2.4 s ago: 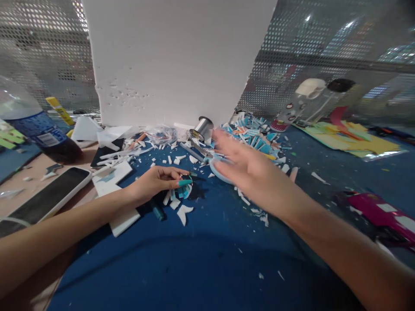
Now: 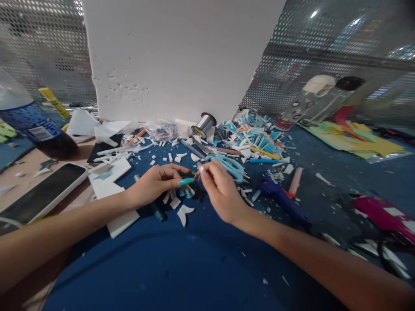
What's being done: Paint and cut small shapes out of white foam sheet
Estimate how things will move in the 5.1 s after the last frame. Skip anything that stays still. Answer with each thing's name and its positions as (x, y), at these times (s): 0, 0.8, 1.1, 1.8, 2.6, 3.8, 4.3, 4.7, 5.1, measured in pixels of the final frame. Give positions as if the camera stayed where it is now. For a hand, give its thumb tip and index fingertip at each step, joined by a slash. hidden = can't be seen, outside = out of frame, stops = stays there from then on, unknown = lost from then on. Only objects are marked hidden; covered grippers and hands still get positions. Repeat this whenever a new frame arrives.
segmented white and blue foam fish: (177, 198) (171, 188) (169, 186) (168, 197) (167, 181) (163, 170) (164, 165) stops
light blue scissors: (222, 163) (217, 164) (217, 162) (230, 143) (236, 135) (211, 163) (206, 167) (207, 166) (210, 165)
left hand: (189, 183)/(180, 191) (177, 150)/(167, 156) (160, 132)/(158, 147) (173, 215)/(187, 192) (180, 174)/(174, 176) (169, 163)/(170, 149) (173, 158)/(167, 151) (167, 151)/(165, 146) (162, 148)/(171, 149)
right hand: (200, 168)/(202, 178) (218, 170)/(226, 167) (223, 170)/(228, 168) (224, 153)/(234, 156) (219, 147)/(232, 144) (214, 166)/(223, 168) (211, 172)/(219, 173) (206, 173)/(220, 173) (212, 171)/(222, 171)

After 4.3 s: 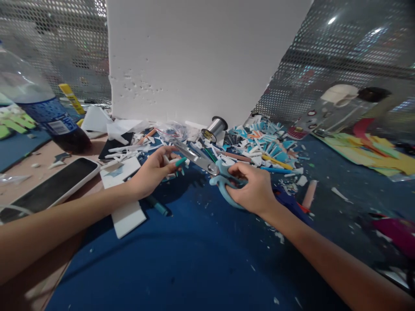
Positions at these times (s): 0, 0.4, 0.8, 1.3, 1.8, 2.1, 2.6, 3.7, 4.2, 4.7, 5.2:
left hand: (183, 161)/(178, 154) (179, 154)/(176, 148) (173, 150)/(183, 152) (174, 147)/(178, 149) (178, 150)/(182, 155) (177, 149)/(183, 154) (174, 145)/(182, 147) stops
right hand: (222, 178)/(231, 180) (217, 179)/(231, 180) (223, 177)/(234, 178) (225, 180)/(232, 182) (230, 177)/(237, 178) (232, 177)/(237, 178) (234, 174)/(237, 175) (235, 174)/(236, 174) (230, 176)/(237, 178) (234, 176)/(239, 178) (237, 175)/(242, 178)

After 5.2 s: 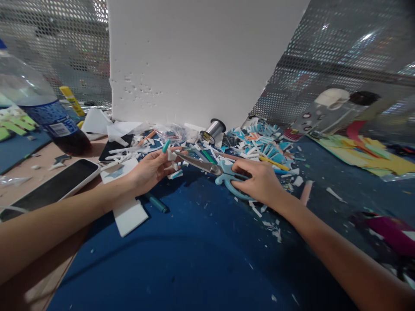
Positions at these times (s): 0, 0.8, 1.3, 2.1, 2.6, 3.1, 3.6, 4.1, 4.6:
segmented white and blue foam fish: (175, 167) (182, 193) (183, 193) (200, 189) (192, 179) (191, 182) (192, 186) (193, 191) (191, 187)
light blue scissors: (222, 173) (236, 166) (232, 166) (236, 171) stops
left hand: (176, 148)/(180, 150) (195, 236)/(212, 211) (182, 179)/(179, 160) (190, 172)/(195, 170) (176, 172)/(183, 175) (176, 173)/(180, 175) (183, 170)/(181, 173) (186, 175)/(190, 176) (185, 174)/(185, 171)
right hand: (235, 176)/(240, 179) (240, 170)/(245, 173) (227, 169)/(236, 159) (188, 211)/(189, 204) (208, 184)/(202, 182) (214, 191)/(197, 181) (193, 205)/(200, 172) (196, 198)/(191, 191) (204, 195)/(191, 188)

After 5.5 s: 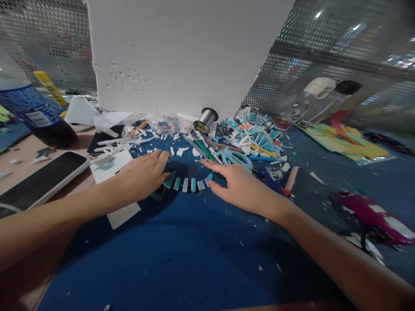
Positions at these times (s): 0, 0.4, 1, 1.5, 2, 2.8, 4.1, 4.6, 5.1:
segmented white and blue foam fish: (186, 184) (192, 172) (190, 169) (188, 175) (188, 181) (192, 181) (192, 181) (192, 181) (189, 188)
grey marker pen: (193, 145) (193, 145) (193, 145) (193, 145) (193, 145) (194, 144) outside (246, 167) (218, 204)
clear pen cap: hidden hidden hidden hidden hidden hidden hidden (164, 157) (169, 198)
left hand: (166, 170)/(167, 163) (182, 187)/(185, 168) (173, 177)/(181, 160) (172, 175)/(184, 163) (175, 173)/(188, 170) (170, 155)/(178, 158) (184, 307)/(169, 263) (178, 178)/(169, 168) (168, 192)/(169, 199)
right hand: (208, 181)/(200, 160) (219, 162)/(213, 160) (204, 183)/(189, 161) (207, 183)/(191, 160) (203, 202)/(190, 175) (197, 144)/(195, 139) outside (243, 183)/(226, 159) (196, 194)/(203, 193)

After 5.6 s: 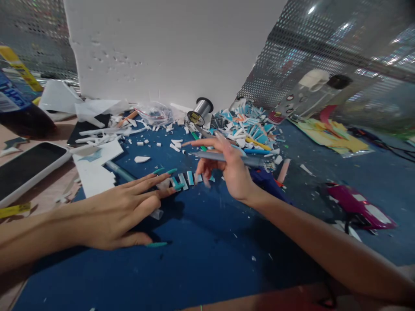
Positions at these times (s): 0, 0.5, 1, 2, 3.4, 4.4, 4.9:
grey marker pen: (227, 159) (203, 164) (200, 168) (203, 168) (209, 171) (213, 168) (211, 167)
left hand: (156, 240)/(162, 210) (151, 239)/(165, 210) (150, 238)/(165, 207) (148, 238)/(165, 209) stops
right hand: (212, 142)/(191, 147) (182, 154)/(195, 169) (177, 163)/(195, 178) (178, 163)/(199, 179) (184, 168)/(204, 184) (188, 160)/(206, 179) (188, 158)/(203, 177)

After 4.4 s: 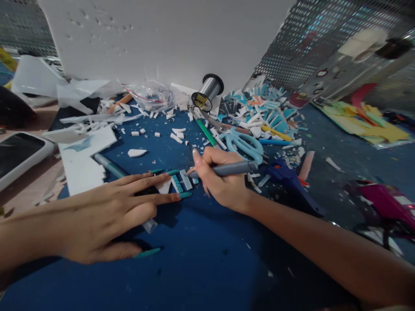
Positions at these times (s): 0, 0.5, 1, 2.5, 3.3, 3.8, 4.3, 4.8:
grey marker pen: (225, 169) (223, 167) (219, 169) (227, 176) (224, 175) (232, 162) (225, 162) (234, 166)
left hand: (142, 246)/(165, 214) (140, 247)/(159, 216) (140, 247)/(155, 220) (140, 245)/(164, 218) (141, 248)/(165, 216) (138, 246)/(161, 219) (138, 246)/(153, 221) (140, 246)/(162, 216)
right hand: (191, 156)/(214, 181) (190, 153)/(211, 178) (191, 159)/(210, 181) (194, 165)/(216, 189) (191, 163)/(214, 187) (202, 145)/(221, 173) (198, 151)/(217, 171) (202, 152)/(224, 175)

